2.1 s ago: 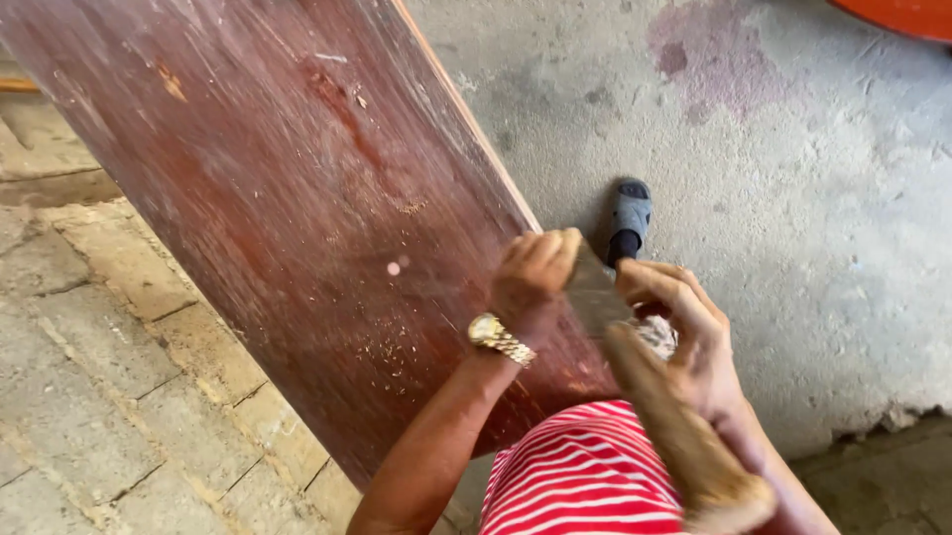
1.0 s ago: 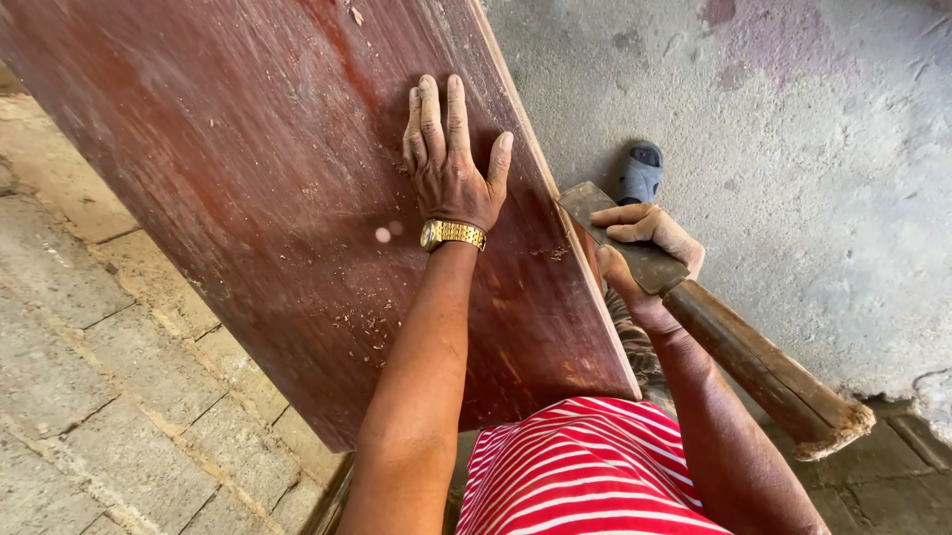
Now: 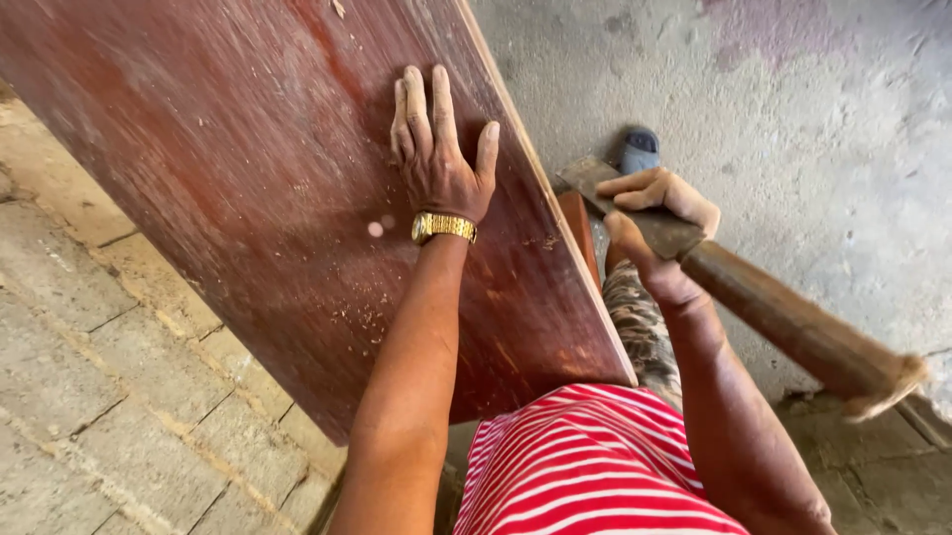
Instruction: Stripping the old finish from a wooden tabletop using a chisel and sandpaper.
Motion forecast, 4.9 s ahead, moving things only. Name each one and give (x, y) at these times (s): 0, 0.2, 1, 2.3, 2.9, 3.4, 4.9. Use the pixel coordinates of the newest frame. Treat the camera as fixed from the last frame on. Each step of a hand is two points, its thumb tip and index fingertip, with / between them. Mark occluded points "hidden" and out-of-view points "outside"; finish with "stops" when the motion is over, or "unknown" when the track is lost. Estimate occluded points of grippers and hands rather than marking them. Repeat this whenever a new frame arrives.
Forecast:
wide chisel with wooden handle: (721, 275) (689, 326) (646, 306) (627, 296) (634, 272) (630, 320) (611, 321)
left hand: (494, 121)/(435, 68) (510, 163)/(509, 160) (611, 248)/(575, 223) (594, 210)/(525, 185) (583, 222)/(525, 196) (597, 247)/(556, 218) (586, 259)/(573, 256)
right hand: (611, 220)/(624, 214) (601, 250)/(635, 238) (648, 326)/(637, 317) (624, 310)/(626, 310) (621, 298)/(643, 271) (624, 341)/(626, 297) (607, 361)/(619, 293)

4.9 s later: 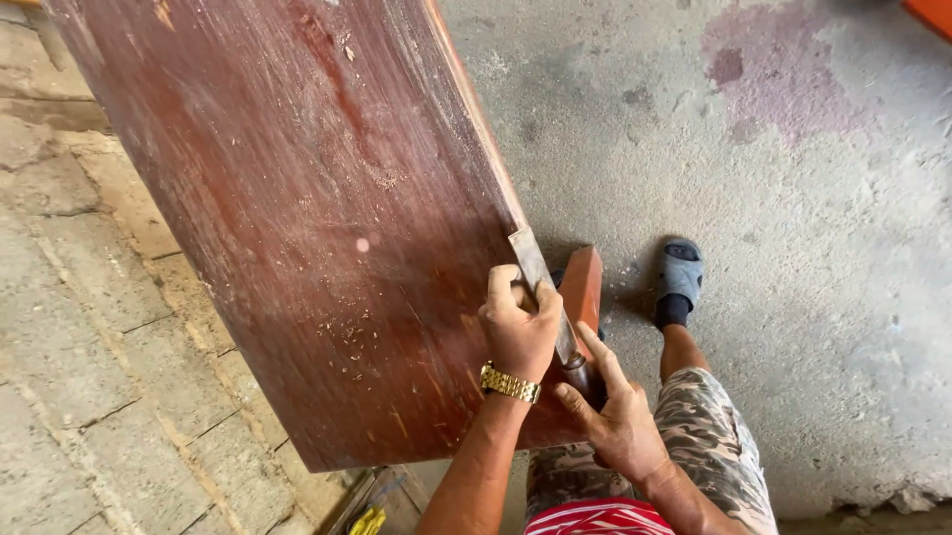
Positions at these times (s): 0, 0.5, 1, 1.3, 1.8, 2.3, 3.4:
wide chisel with wooden handle: (567, 348) (562, 339) (564, 337) (563, 340) (605, 317) (802, 354) (606, 322)
left hand: (544, 281)/(530, 275) (534, 270)/(522, 268) (541, 270)/(528, 269) (538, 268)/(525, 269) (551, 263)/(523, 230) (529, 170)/(492, 108) (539, 245)/(477, 208)
right hand: (560, 390)/(582, 322) (558, 377)/(568, 320) (563, 379)/(569, 322) (560, 378)/(567, 321) (593, 358)/(618, 304) (786, 387)/(814, 351) (606, 339)/(612, 330)

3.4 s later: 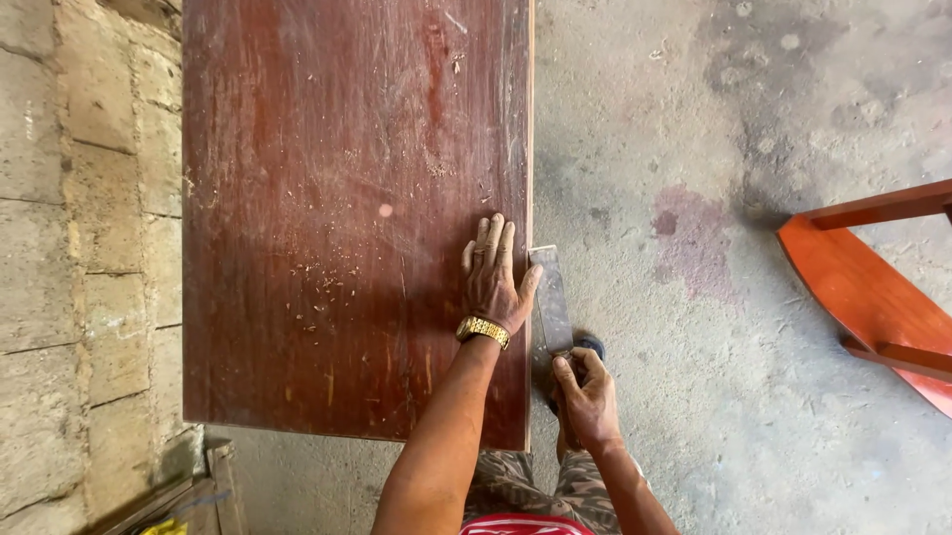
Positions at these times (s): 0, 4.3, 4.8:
wide chisel with wooden handle: (561, 348) hidden (478, 510)
left hand: (540, 266)/(506, 219) (435, 423)/(443, 419) (419, 470)/(436, 446)

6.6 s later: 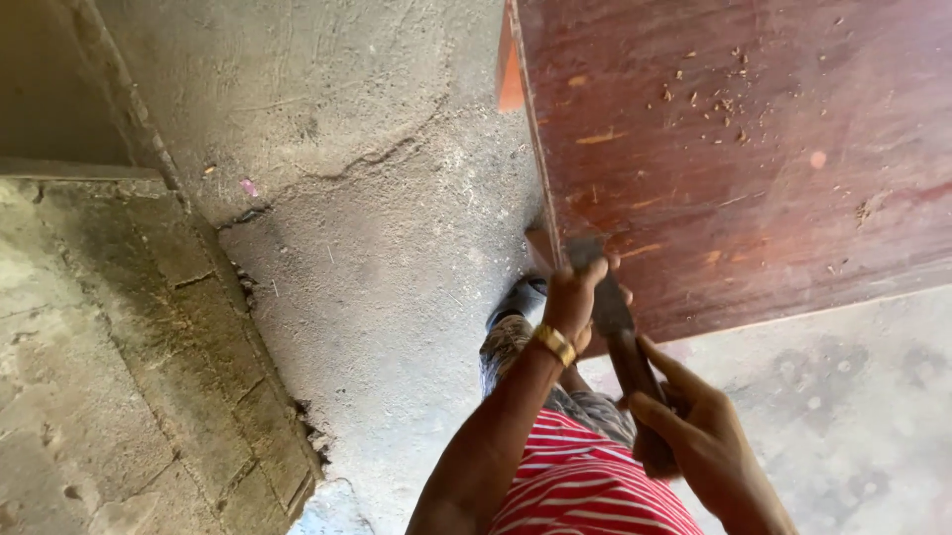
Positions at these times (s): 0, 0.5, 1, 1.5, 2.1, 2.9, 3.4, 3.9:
wide chisel with wooden handle: (620, 342) (622, 324) (634, 346) (683, 339) (612, 184) (621, 284) (597, 221) (622, 238)
left hand: (601, 257)/(613, 255) (601, 240)/(611, 236) (604, 261)/(612, 257) (602, 250)/(603, 261) (558, 127)/(570, 90) (570, 229)/(579, 200) (549, 172)/(564, 140) (576, 174)/(589, 145)
right hand: (637, 391)/(641, 335) (635, 368)/(640, 314) (675, 412)/(664, 356) (670, 353)/(658, 314) (591, 181)/(595, 144) (608, 271)/(607, 245) (580, 202)/(584, 176) (607, 242)/(614, 208)

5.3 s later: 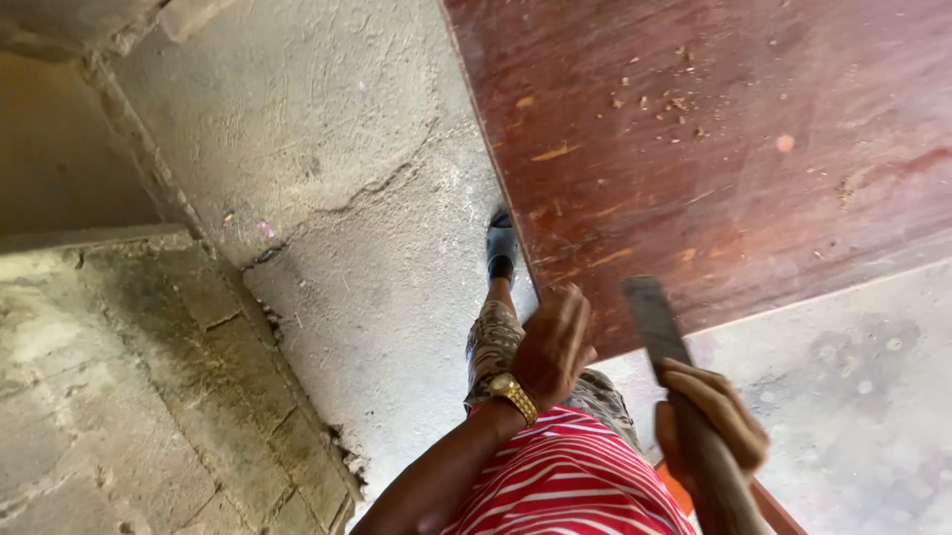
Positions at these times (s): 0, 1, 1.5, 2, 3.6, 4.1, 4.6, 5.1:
wide chisel with wooden handle: (681, 389) (811, 501) (851, 522) (939, 504) hidden hidden outside outside
left hand: (594, 349)/(587, 299) (705, 258)/(710, 201) (621, 322)/(623, 265) (782, 368)/(769, 345) outside outside (904, 296)/outside outside
right hand: (662, 390)/(672, 368) (785, 482)/(806, 479) (824, 509)/(856, 503) (884, 488)/(939, 485) unknown

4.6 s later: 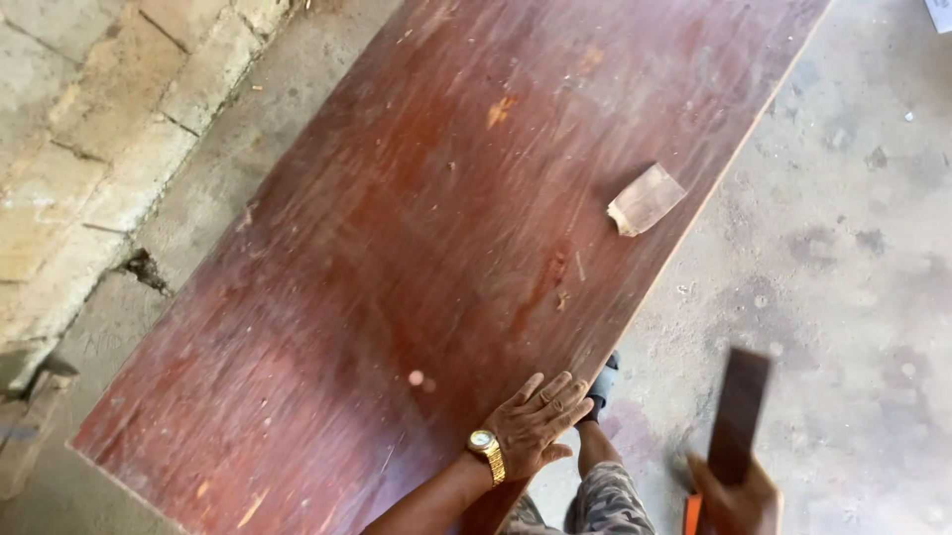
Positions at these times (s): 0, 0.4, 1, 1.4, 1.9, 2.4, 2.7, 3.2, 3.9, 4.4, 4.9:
wide chisel with wooden handle: (729, 461) (646, 185) (662, 364) (613, 358) (661, 287) (659, 255) (707, 176) (686, 158) (704, 208) (684, 220) (697, 222)
left hand: (571, 456)/(584, 398) (598, 305)/(580, 249) (616, 325)/(611, 314) (560, 320)/(561, 312) (607, 276)/(595, 267) (596, 266)/(588, 258) (612, 223)/(606, 213) (598, 386)/(579, 397) (654, 246)/(621, 261) (631, 279)/(599, 292) (641, 275)/(605, 290)
right hand: (685, 461)/(708, 424) (643, 207)/(654, 190) (660, 412)/(658, 348) (722, 331)/(703, 331) outside (769, 205)/(725, 217) (784, 103)/(724, 153) (770, 101)/(703, 110) (754, 235)/(703, 234) (704, 246)/(685, 245) (711, 251)/(690, 252)

